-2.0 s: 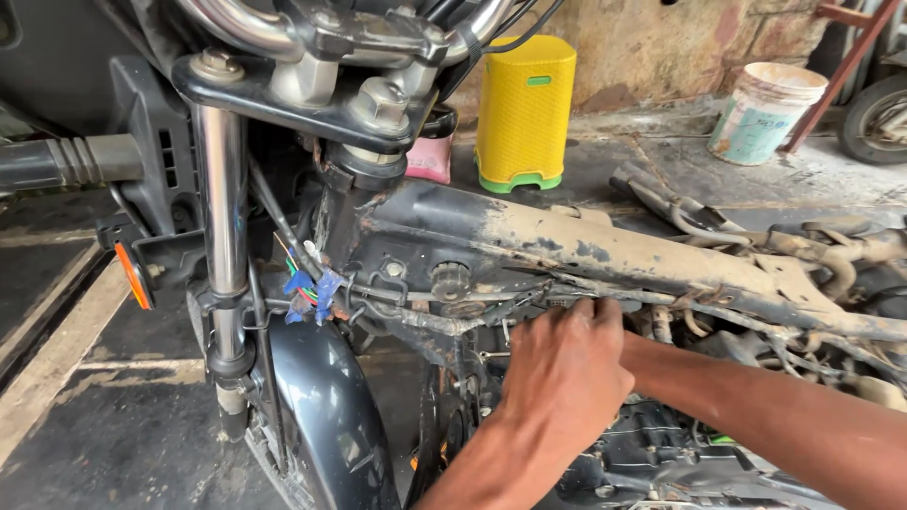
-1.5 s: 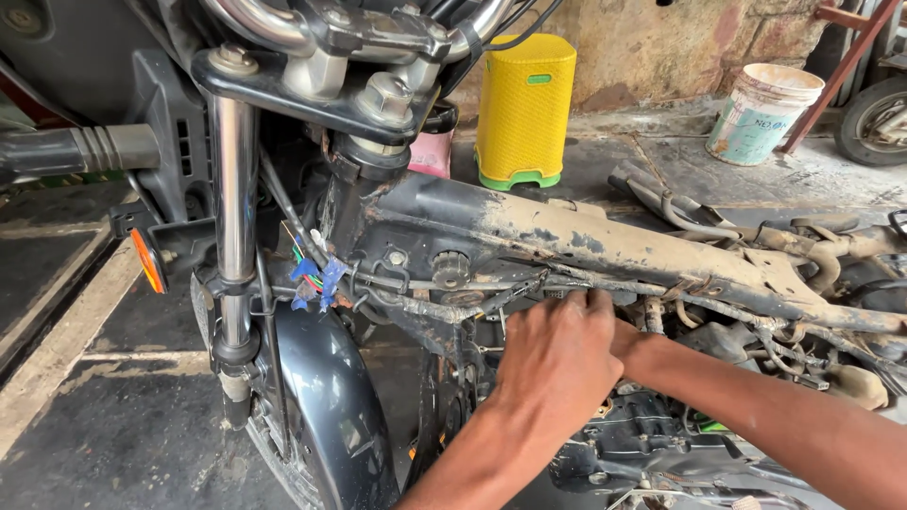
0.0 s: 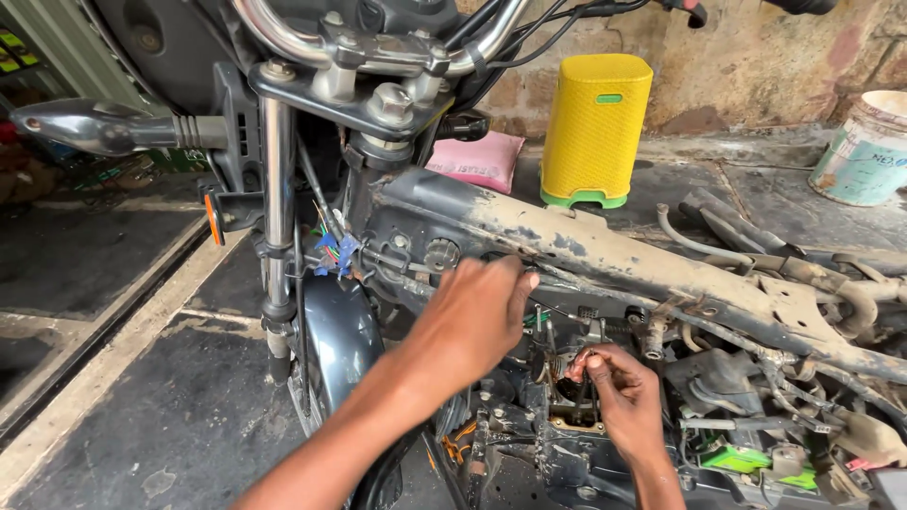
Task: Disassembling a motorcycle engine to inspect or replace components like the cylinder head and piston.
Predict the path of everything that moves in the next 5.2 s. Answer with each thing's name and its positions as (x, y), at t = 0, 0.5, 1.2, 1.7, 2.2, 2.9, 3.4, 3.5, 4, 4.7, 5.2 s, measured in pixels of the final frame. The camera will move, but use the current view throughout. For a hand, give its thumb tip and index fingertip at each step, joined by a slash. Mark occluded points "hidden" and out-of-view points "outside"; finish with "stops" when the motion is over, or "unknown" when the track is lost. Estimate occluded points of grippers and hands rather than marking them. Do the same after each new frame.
engine timing chain: (581, 390) (582, 391) (570, 397) (569, 398) (564, 394) (561, 392) (560, 394) (560, 395) (555, 397) (551, 411) (535, 438)
thin metal tie wire: (556, 312) (556, 312) (563, 320) (551, 308) (556, 314) (564, 325) (558, 324) (557, 325) (549, 324) (523, 287) (521, 273)
left hand: (532, 290)/(507, 307) (526, 289)/(518, 284) (531, 296)/(527, 277) (496, 354)/(501, 340) (589, 323)/(595, 316) (545, 278)/(549, 261) (531, 290)/(526, 279) (535, 288)/(532, 276) (516, 300)/(522, 279) (542, 348)/(519, 293) (536, 315)/(531, 315)
right hand: (589, 358)/(575, 363) (581, 350)/(568, 354) (579, 349)/(565, 353) (569, 353)/(557, 354) (566, 354)/(555, 351) (567, 349)/(555, 352) (566, 349)/(553, 351) (565, 348)/(552, 352) (563, 349)/(550, 354) (554, 348)/(544, 352) (561, 370)/(557, 340)

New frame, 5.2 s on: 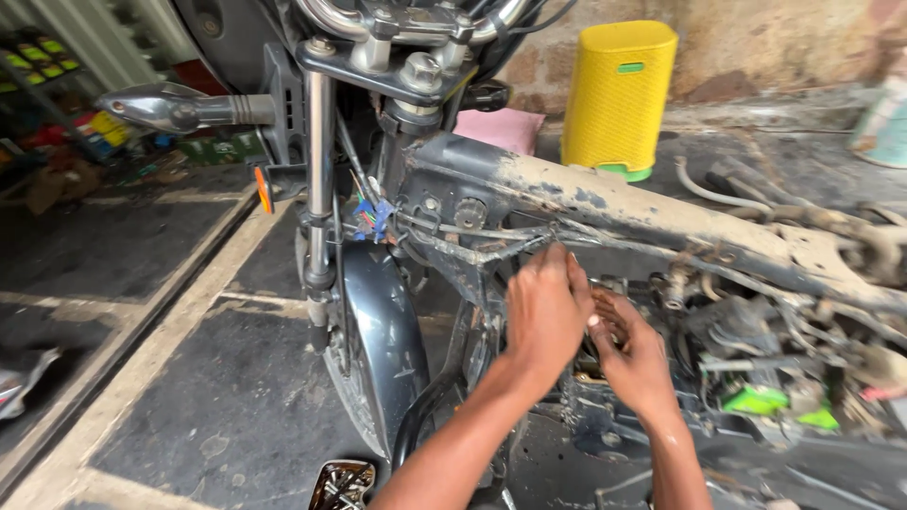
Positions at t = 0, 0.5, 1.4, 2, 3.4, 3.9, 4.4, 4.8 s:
engine timing chain: (570, 390) (580, 382) (601, 368) stops
thin metal tie wire: (554, 232) hidden hidden hidden (602, 328) stops
left hand: (571, 266)/(565, 267) (557, 414)/(556, 384) outside outside outside outside outside outside
right hand: (594, 323)/(590, 296) outside outside outside outside unknown

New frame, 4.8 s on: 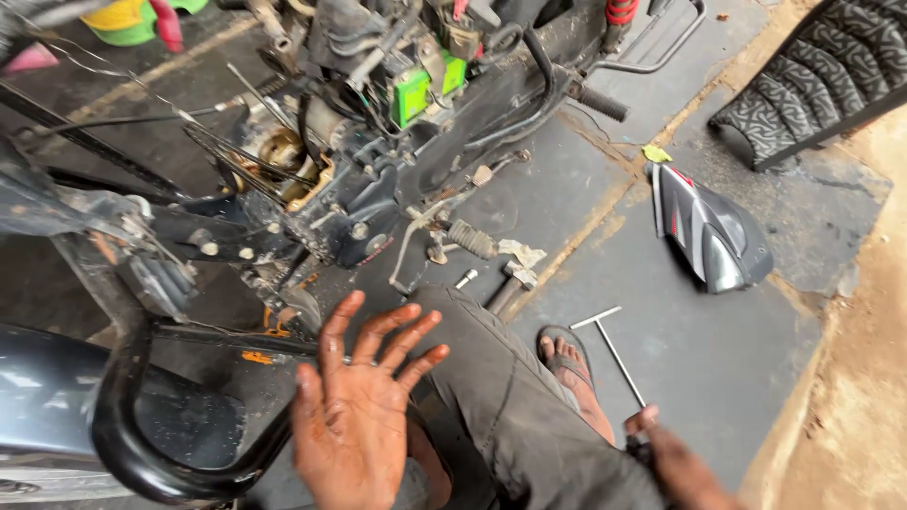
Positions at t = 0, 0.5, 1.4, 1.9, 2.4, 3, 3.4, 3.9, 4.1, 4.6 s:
dark cleaning rag: (641, 450) (686, 290) (479, 298) (392, 301) (415, 259) (391, 327) (397, 253) (400, 287) (342, 304) (414, 299)
left hand: (294, 366)/(360, 291) (303, 323)/(389, 254) (333, 276)/(330, 250) (377, 249)/(377, 250) (374, 259)/(434, 235) (319, 282)/(363, 233) (382, 277)/(414, 246) (389, 269)/(379, 236) (327, 280)/(331, 259) (410, 276)/(388, 262)
right hand: (644, 413)/(628, 422) (623, 406)/(617, 357) (419, 299)/(383, 310) (456, 347)/(450, 326) (432, 282)/(426, 250) (426, 333)/(431, 294) (401, 252)/(397, 224) (464, 293)/(438, 290) (445, 299)/(414, 306) (442, 292)/(421, 292)

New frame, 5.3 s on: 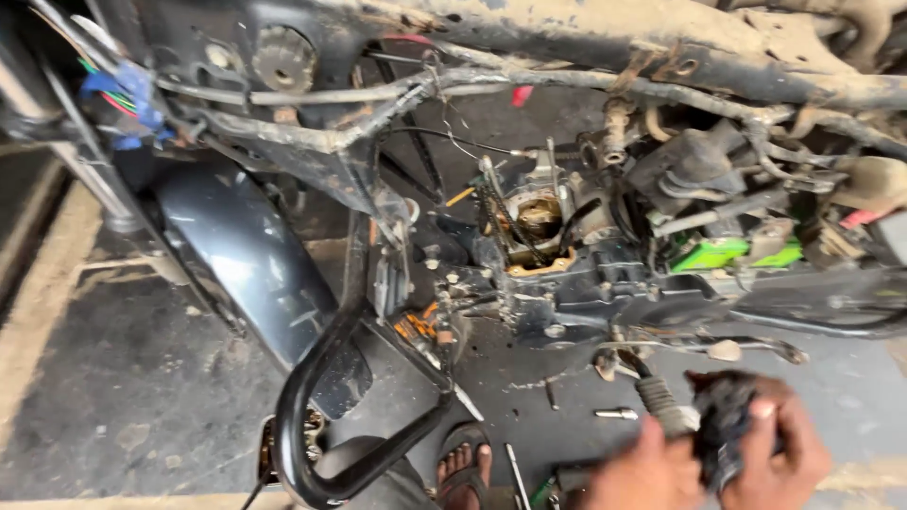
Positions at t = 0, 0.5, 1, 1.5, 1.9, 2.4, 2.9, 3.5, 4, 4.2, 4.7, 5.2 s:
dark cleaning rag: (726, 425) (564, 437) (684, 411) (648, 381) (594, 383) (536, 386) (477, 403) (469, 381) (529, 387) (471, 348) (538, 368) (508, 377)
green-handled screwdriver: (544, 492) (544, 492) (544, 492) (544, 492) (552, 491) (559, 490) (562, 489) (524, 473) (528, 467) (530, 463) (572, 427) (599, 420)
left hand: (629, 409)/(700, 417) (547, 341)/(599, 324) (586, 364)/(608, 323) (609, 406)/(638, 364) (602, 399)/(597, 367) (550, 364)/(565, 372) (461, 357)/(480, 358) (473, 348)/(477, 344) (553, 370)/(545, 361) (504, 334)/(508, 337) (561, 360)/(559, 347) (498, 318)/(515, 340)
right hand: (760, 399)/(732, 388) (575, 459)/(569, 429) (699, 398)/(693, 384) (655, 389)/(666, 349) (651, 431)/(595, 411) (564, 429)/(552, 413) (556, 496)/(565, 502) (537, 490)/(525, 479) (566, 460)/(569, 419) (555, 484)/(555, 455) (573, 457)/(581, 391) (592, 441)/(578, 434)

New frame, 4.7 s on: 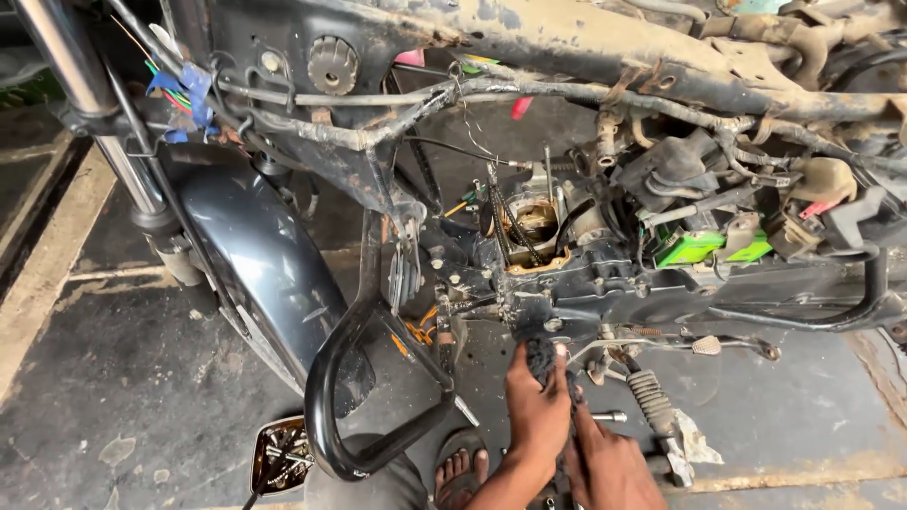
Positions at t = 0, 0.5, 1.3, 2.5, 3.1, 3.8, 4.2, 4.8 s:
dark cleaning rag: (543, 363) (516, 371) (608, 394) (649, 378) (647, 381) (598, 393) (562, 400) (483, 496)
green-handled screwdriver: (574, 422) (600, 414) hidden hidden hidden hidden hidden hidden
left hand: (565, 353)/(561, 342) (505, 314)/(520, 336) (563, 346)/(595, 340) (486, 212)/(477, 230) (498, 255)/(483, 250) (582, 345)/(573, 342) (547, 371)/(549, 360) outside/(530, 508)
right hand: (575, 452)/(580, 388) (594, 435)/(579, 430) (614, 411)/(619, 374) (667, 351)/(652, 345) (662, 342)/(645, 346) (595, 364)/(582, 347) (609, 412)/(610, 446) outside

